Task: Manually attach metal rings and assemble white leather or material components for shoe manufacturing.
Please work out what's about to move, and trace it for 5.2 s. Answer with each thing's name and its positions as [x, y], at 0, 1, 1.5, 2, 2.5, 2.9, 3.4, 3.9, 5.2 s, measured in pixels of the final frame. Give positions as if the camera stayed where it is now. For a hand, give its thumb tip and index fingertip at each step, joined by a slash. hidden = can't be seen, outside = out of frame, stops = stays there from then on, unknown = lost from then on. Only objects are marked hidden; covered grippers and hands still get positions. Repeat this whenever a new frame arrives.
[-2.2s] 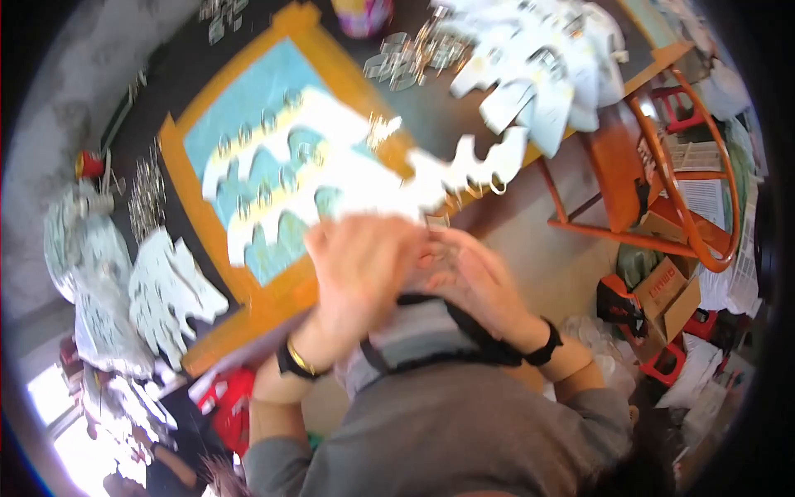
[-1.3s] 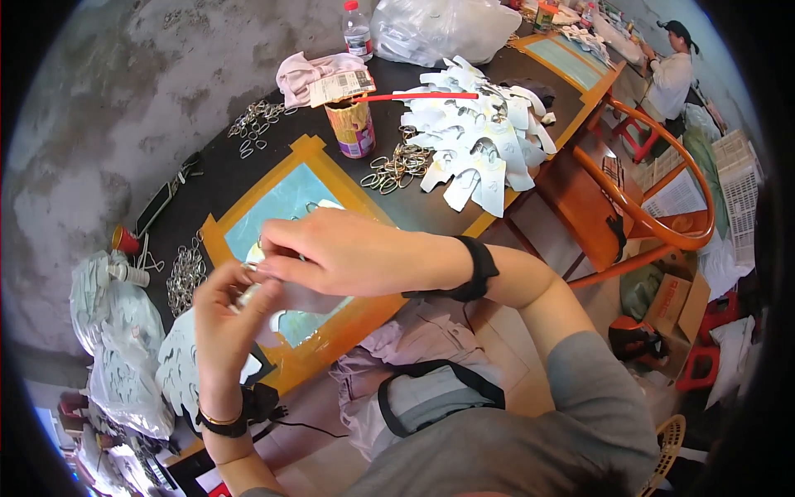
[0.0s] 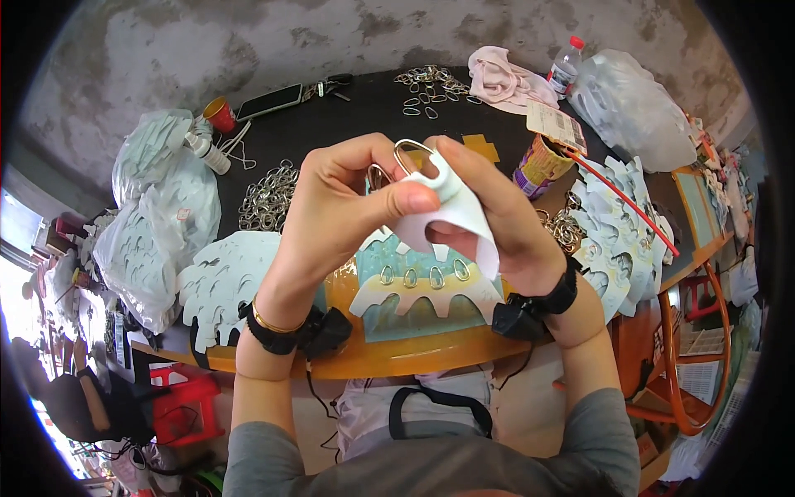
white scalloped leather piece with metal rings: [437, 205] [418, 203] [436, 203] [425, 187] [416, 194] [420, 192] [412, 189] [434, 207] [392, 149]
left hand: [435, 196]/[408, 192] [423, 199]/[409, 193] [406, 169]/[410, 175] [417, 217]/[400, 195] [405, 208]/[387, 196] [401, 197]/[388, 182] [409, 198]/[385, 184] [420, 188]/[412, 186] [390, 133]/[393, 135]
right hand: [450, 136]/[422, 170] [430, 165]/[437, 182] [454, 131]/[421, 151] [452, 146]/[439, 104] [432, 193]/[439, 173] [435, 187]/[442, 170] [438, 184]/[438, 167] [456, 178]/[444, 177] [420, 171]/[433, 156]

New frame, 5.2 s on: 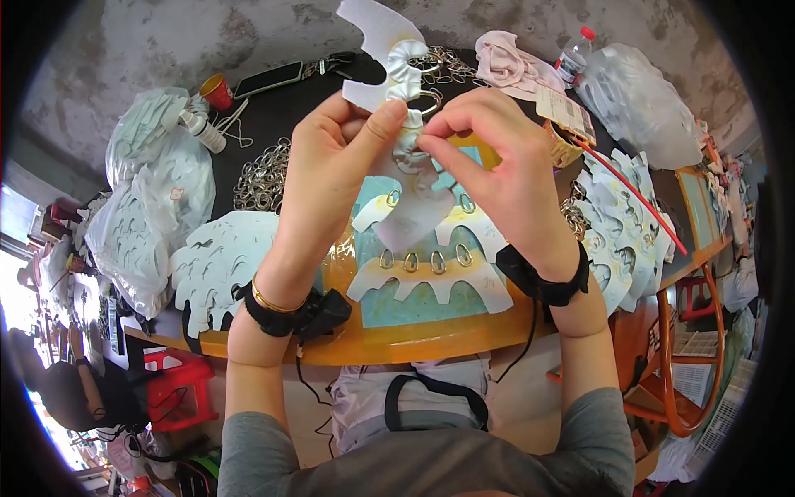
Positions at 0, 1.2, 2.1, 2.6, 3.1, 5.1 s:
white scalloped leather piece with metal rings: [400, 124] [421, 115] [477, 135] [426, 114] [436, 129] [432, 125]
left hand: [398, 107]/[400, 110] [419, 144]/[402, 125] [441, 186]/[430, 171] [430, 140]/[417, 144] [413, 97]/[419, 112] [355, 87]/[424, 107]
right hand: [429, 148]/[443, 133] [431, 138]/[452, 132] [465, 155]/[454, 161] [448, 127]/[433, 135] [449, 144]/[428, 128] [453, 162]/[457, 153]

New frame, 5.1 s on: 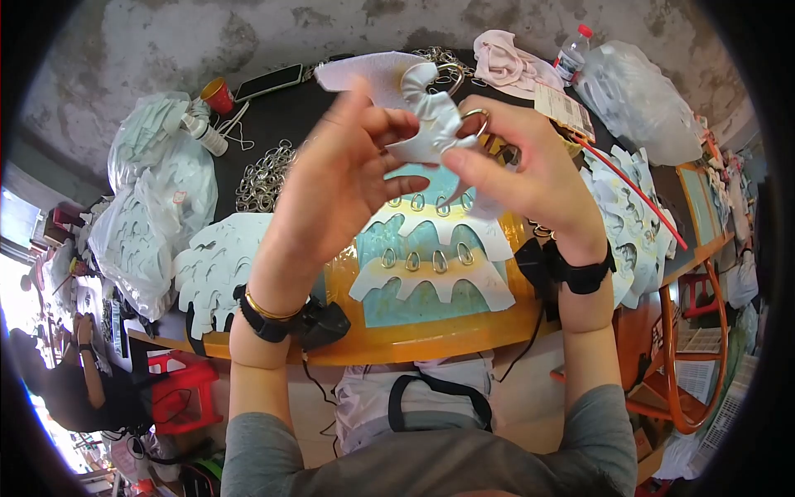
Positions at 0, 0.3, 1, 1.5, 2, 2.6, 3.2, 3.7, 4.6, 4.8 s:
white scalloped leather piece with metal rings: [432, 124] [426, 184] [440, 193] [446, 185] [447, 162] [448, 168] [461, 164] [456, 182] [456, 175] [452, 198]
left hand: [355, 88]/[423, 107] [432, 196]/[419, 151] [446, 170]/[444, 175] [426, 138]/[420, 151] [436, 145]/[420, 162] [435, 138]/[437, 159] [421, 140]/[413, 113] [406, 180]/[417, 166] [416, 187]/[416, 173] [425, 141]/[407, 144]
right hand: [453, 161]/[458, 151] [443, 215]/[445, 202] [460, 200]/[469, 184] [464, 182]/[464, 172] [447, 171]/[442, 176] [466, 166]/[452, 170] [456, 151]/[441, 163] [452, 168]/[448, 186] [451, 160]/[442, 182] [442, 174]/[436, 193]

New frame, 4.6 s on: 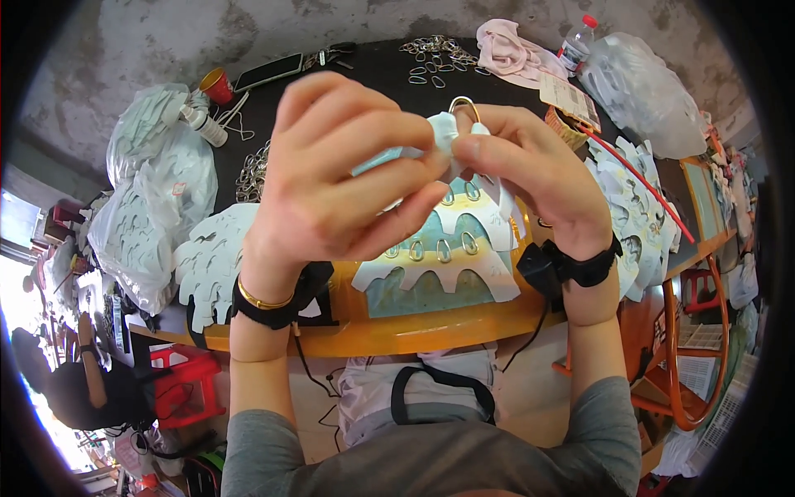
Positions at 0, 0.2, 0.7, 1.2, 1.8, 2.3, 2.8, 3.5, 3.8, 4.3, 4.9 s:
white scalloped leather piece with metal rings: [460, 162] [456, 185] [460, 169] [473, 164] [466, 184] [465, 201] [472, 201] [456, 183] [452, 168] [451, 158] [442, 160]
left hand: [419, 174]/[419, 159] [429, 126]/[409, 130] [448, 126]/[459, 151] [434, 178]/[438, 153] [425, 173]/[427, 166] [436, 168]/[427, 174] [439, 186]/[435, 176] [416, 161]/[413, 160] [446, 187]/[433, 178] [456, 178]/[444, 172] [420, 128]/[430, 137]
right hand: [455, 146]/[445, 169] [446, 160]/[439, 180] [475, 168]/[458, 163] [470, 161]/[457, 173] [463, 173]/[441, 180] [477, 184]/[433, 187] [485, 186]/[437, 191] [468, 195]/[473, 194] [460, 179]/[454, 176] [459, 180]/[452, 173] [453, 162]/[450, 178]

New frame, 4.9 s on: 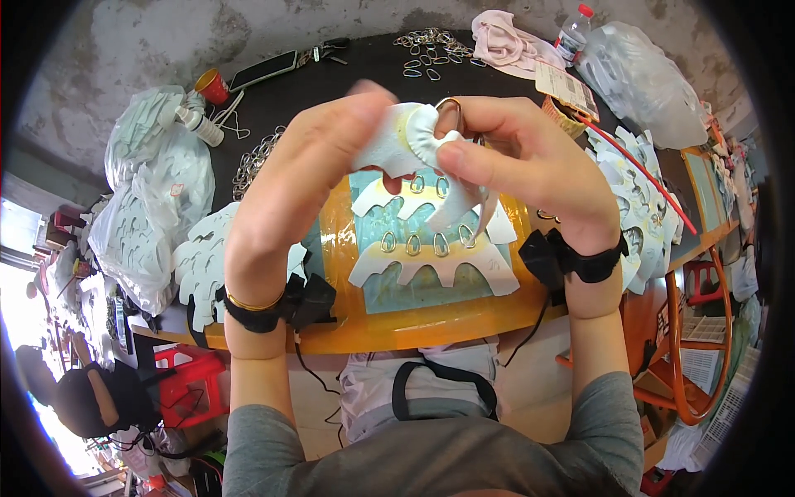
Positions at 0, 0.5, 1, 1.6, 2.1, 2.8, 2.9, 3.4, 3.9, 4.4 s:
white scalloped leather piece with metal rings: [432, 152] [437, 138] [413, 149] [416, 150] [422, 144] [414, 184] [434, 195] [608, 306] [642, 240] hidden
white scalloped leather piece with metal rings: [429, 257] [429, 257] [429, 257] [429, 257] [429, 257] [429, 257] [429, 257] [429, 257] [429, 257] [433, 285]
left hand: [407, 119]/[420, 129] [396, 96]/[422, 105] [390, 107]/[400, 126] [393, 98]/[395, 120] [386, 93]/[389, 115] [373, 103]/[376, 118] [375, 110]/[374, 130] [436, 343]/[438, 289] [350, 267]/[345, 259] [387, 272]/[374, 243]
right hand: [443, 153]/[442, 170] [445, 108]/[438, 137] [431, 150]/[421, 153] [429, 155]/[437, 167] [441, 143]/[434, 156] [417, 154]/[413, 170] [435, 159]/[423, 173] [628, 307]/[626, 306] [670, 194]/[675, 179] [469, 327]/[459, 323]

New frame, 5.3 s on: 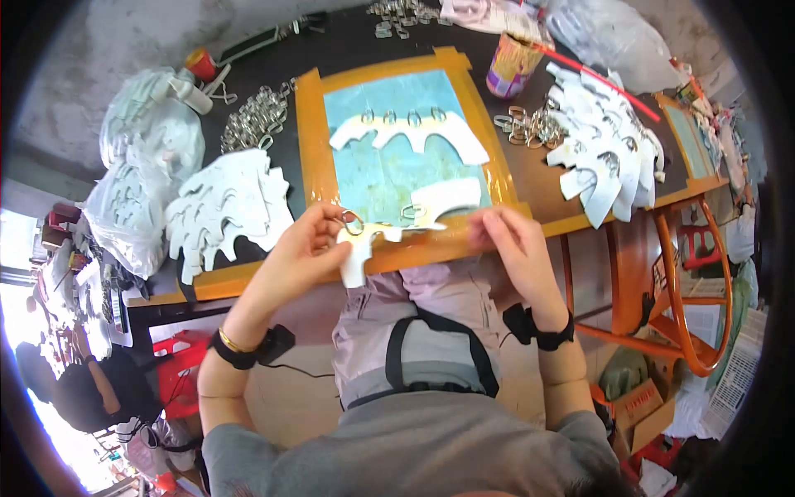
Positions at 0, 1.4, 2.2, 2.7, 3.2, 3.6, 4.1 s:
white scalloped leather piece with metal rings: [395, 227] [372, 217] [393, 167] stops
white scalloped leather piece with metal rings: [404, 128] [404, 128] [416, 114] [492, 205] [498, 212] [495, 220] [493, 224]
left hand: [349, 249]/[351, 223] [305, 198]/[303, 185] [359, 92]/[357, 105] [494, 275]/[493, 276] [506, 262]/[524, 248] [493, 264]/[506, 256] [488, 267]/[497, 263]
right hand: [488, 218]/[473, 225] [434, 209]/[414, 178] [483, 132]/[471, 102] [547, 194]/[547, 188] [524, 266]/[519, 287] [515, 274]/[509, 296] [509, 267]/[501, 271]

